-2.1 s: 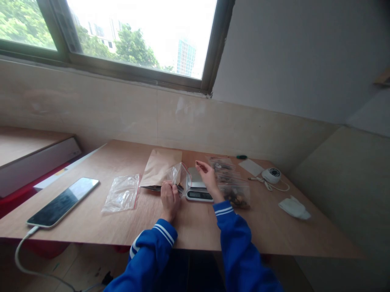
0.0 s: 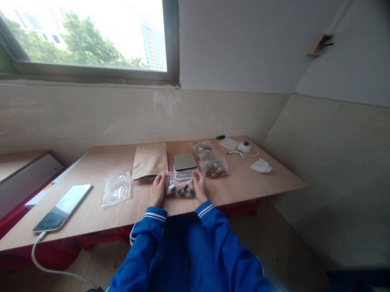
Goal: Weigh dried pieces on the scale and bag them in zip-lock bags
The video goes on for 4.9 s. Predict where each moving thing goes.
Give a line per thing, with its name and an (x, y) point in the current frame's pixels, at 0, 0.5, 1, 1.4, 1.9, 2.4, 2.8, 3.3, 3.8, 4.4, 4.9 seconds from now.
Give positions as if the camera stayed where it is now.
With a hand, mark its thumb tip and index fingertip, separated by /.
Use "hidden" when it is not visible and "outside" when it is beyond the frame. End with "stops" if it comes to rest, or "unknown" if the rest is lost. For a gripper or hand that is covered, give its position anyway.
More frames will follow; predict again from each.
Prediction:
clear zip-lock bag of dried pieces: (180, 186) (179, 186) (178, 187) (177, 187) (178, 177) (219, 174) (205, 190) (187, 192) (179, 188) (176, 191) (176, 190)
left hand: (166, 174)/(167, 178) (164, 175)/(164, 178) (164, 175)/(163, 178) (162, 174)/(162, 178) (184, 179)/(170, 164) (207, 191)/(211, 186) (183, 176)/(184, 173) (163, 175)/(165, 181) (161, 177)/(160, 180) (169, 178)/(170, 181) (167, 178)/(169, 178)
right hand: (193, 172)/(191, 177) (192, 172)/(191, 175) (192, 173)/(190, 175) (191, 173)/(190, 176) (180, 166)/(179, 169) (220, 168)/(220, 170) (215, 169)/(213, 173) (208, 168)/(205, 170) (197, 170)/(198, 164) (173, 175)/(172, 178) (174, 178)/(172, 179)

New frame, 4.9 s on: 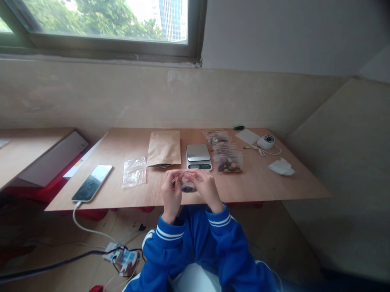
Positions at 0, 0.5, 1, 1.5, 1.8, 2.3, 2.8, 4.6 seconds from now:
clear zip-lock bag of dried pieces: (188, 183) (187, 180) (186, 180) (190, 182) (208, 180) (231, 169) (229, 163) (233, 167)
brown kraft paper pouch: (165, 148) (165, 148) (165, 148) (165, 148) (165, 148) (165, 148) (165, 148) (170, 159)
left hand: (181, 175)/(183, 175) (180, 174)/(180, 174) (176, 172)/(176, 173) (172, 169)/(176, 171) (187, 172)/(192, 175) (181, 174)/(184, 175) (160, 167)/(160, 158) (167, 173)/(167, 169)
right hand: (188, 175)/(186, 175) (188, 175)/(184, 174) (193, 175)/(189, 176) (204, 176)/(198, 178) (223, 171)/(220, 176) (243, 160)/(250, 157) (227, 166)/(234, 160) (168, 173)/(164, 173)

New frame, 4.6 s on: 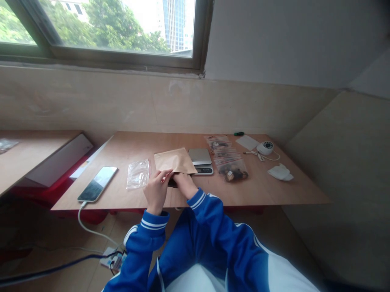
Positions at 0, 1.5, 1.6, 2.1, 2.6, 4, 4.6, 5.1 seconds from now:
brown kraft paper pouch: (174, 161) (173, 157) (174, 156) (174, 157) (170, 154) (174, 162) stops
handful of dark and white dried pieces: hidden (176, 176) (178, 175) (208, 161) (197, 156) stops
left hand: (171, 174)/(171, 171) (172, 165)/(173, 163) (172, 165)/(172, 163) (174, 168)/(174, 166) (164, 168)/(165, 166) (174, 178)/(176, 173) (172, 173)/(173, 169) (169, 171)/(171, 168)
right hand: (171, 176)/(167, 176) (183, 179)/(172, 176) (186, 178)/(176, 176) (211, 162)/(209, 156) (196, 160)/(192, 155) (164, 179)/(168, 178) (169, 171)/(163, 168) (169, 176)/(163, 173)

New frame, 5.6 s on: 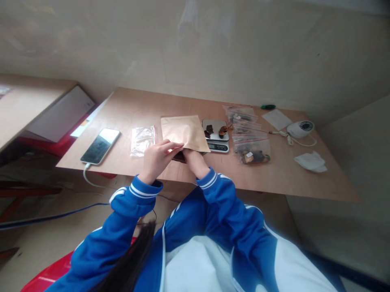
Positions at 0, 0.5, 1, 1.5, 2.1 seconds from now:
brown kraft paper pouch: (184, 134) (184, 127) (183, 124) (182, 124) (180, 129)
small tan dried piece: hidden hidden (179, 134) (202, 132) (223, 129)
left hand: (181, 149)/(182, 147) (180, 134)/(181, 133) (175, 126)/(176, 126) (174, 126)/(174, 125) (174, 151)/(175, 146)
right hand: (180, 146)/(175, 144) (180, 145)/(172, 143) (183, 140)/(172, 138) (200, 134)/(190, 128) (226, 130)/(223, 127)

